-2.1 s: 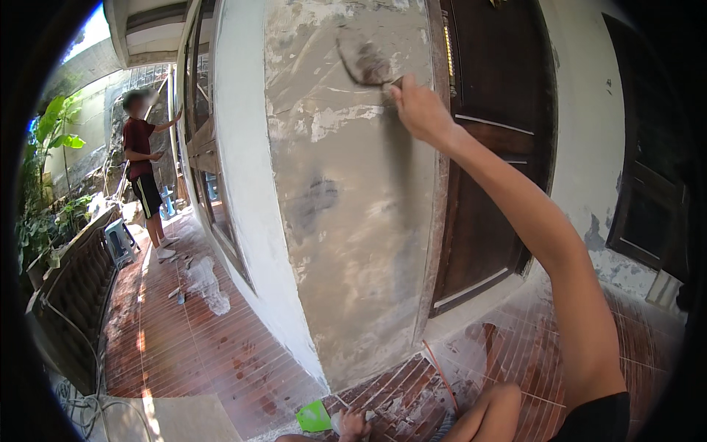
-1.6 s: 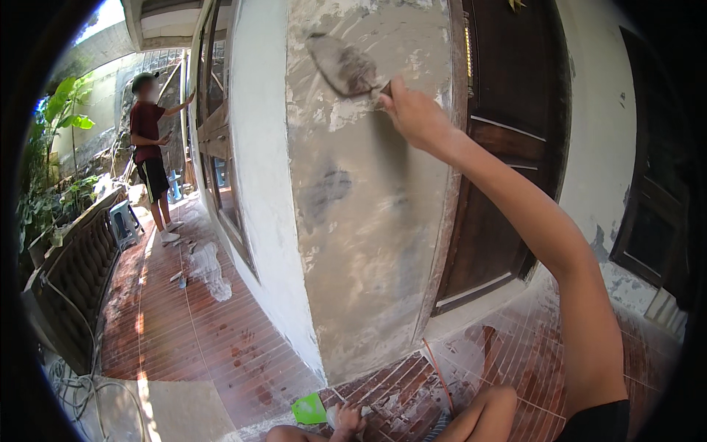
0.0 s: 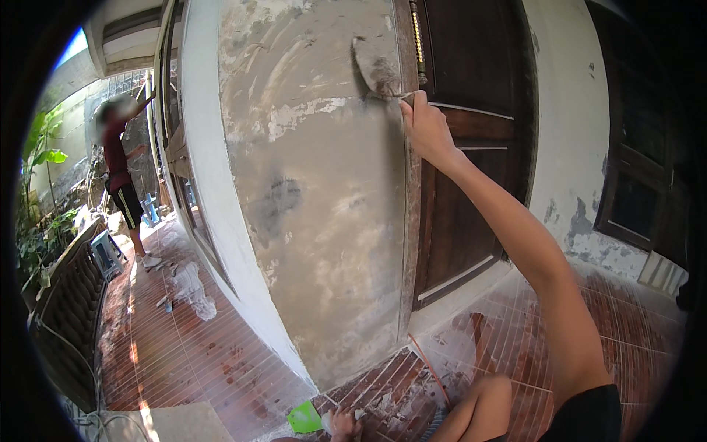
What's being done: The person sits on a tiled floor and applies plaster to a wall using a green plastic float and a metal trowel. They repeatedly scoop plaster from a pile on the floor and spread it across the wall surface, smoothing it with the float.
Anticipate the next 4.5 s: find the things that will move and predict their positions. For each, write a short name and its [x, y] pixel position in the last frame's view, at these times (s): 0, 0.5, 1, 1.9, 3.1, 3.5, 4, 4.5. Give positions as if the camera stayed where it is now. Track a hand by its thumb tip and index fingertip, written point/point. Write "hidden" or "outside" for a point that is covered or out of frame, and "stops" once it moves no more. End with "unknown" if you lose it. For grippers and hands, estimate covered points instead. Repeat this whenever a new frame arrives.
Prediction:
metal trowel: [379, 73] [388, 71] [351, 66] [311, 53] outside [286, 20] [318, 186] [311, 228]
right hand: [395, 110]/[410, 111] [396, 105]/[410, 109] [387, 86]/[403, 87] [362, 58]/[379, 56] [342, 17]/[362, 21] [319, 46]/[339, 42] [365, 203]/[379, 192] [352, 247]/[358, 254]

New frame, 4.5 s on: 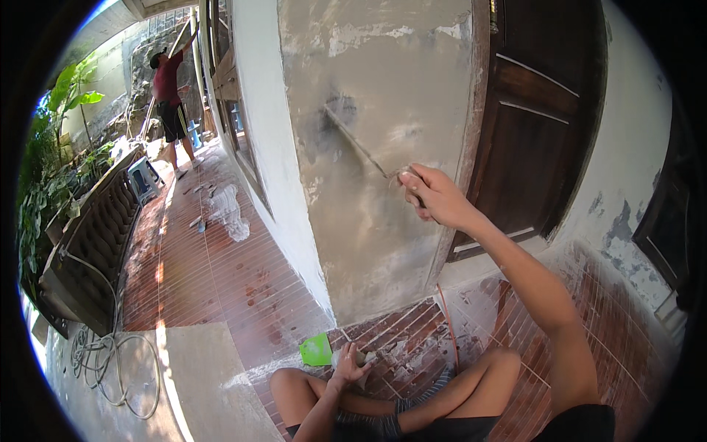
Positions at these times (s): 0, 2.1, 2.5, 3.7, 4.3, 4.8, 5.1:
metal trowel: [362, 149] [420, 368] stops
green plastic float: [316, 350] [297, 332] [308, 318] outside outside outside [423, 28]
left hand: [373, 363]/[362, 346] [292, 439]/[278, 429] [290, 440]/[277, 430] [361, 364]/[353, 357] [365, 362]/[358, 356] stops
right hand: [403, 177]/[407, 186] [316, 336]/[311, 333] [335, 313]/[333, 306] outside outside [465, 17]/[461, 2] [424, 63]/[418, 36]

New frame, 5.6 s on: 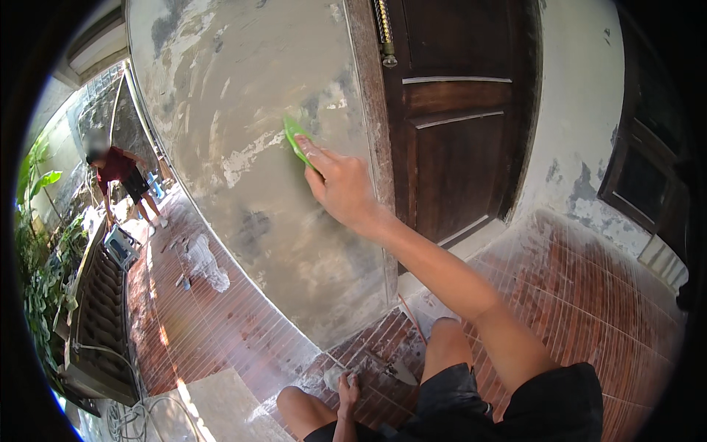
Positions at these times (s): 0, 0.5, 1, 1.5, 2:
green plastic float: [297, 138] [343, 128] [384, 131] [398, 115] [378, 117]
right hand: [320, 165]/[312, 144] [363, 135]/[363, 118] [395, 138]/[396, 124] [408, 126]/[411, 112] [386, 127]/[387, 115]

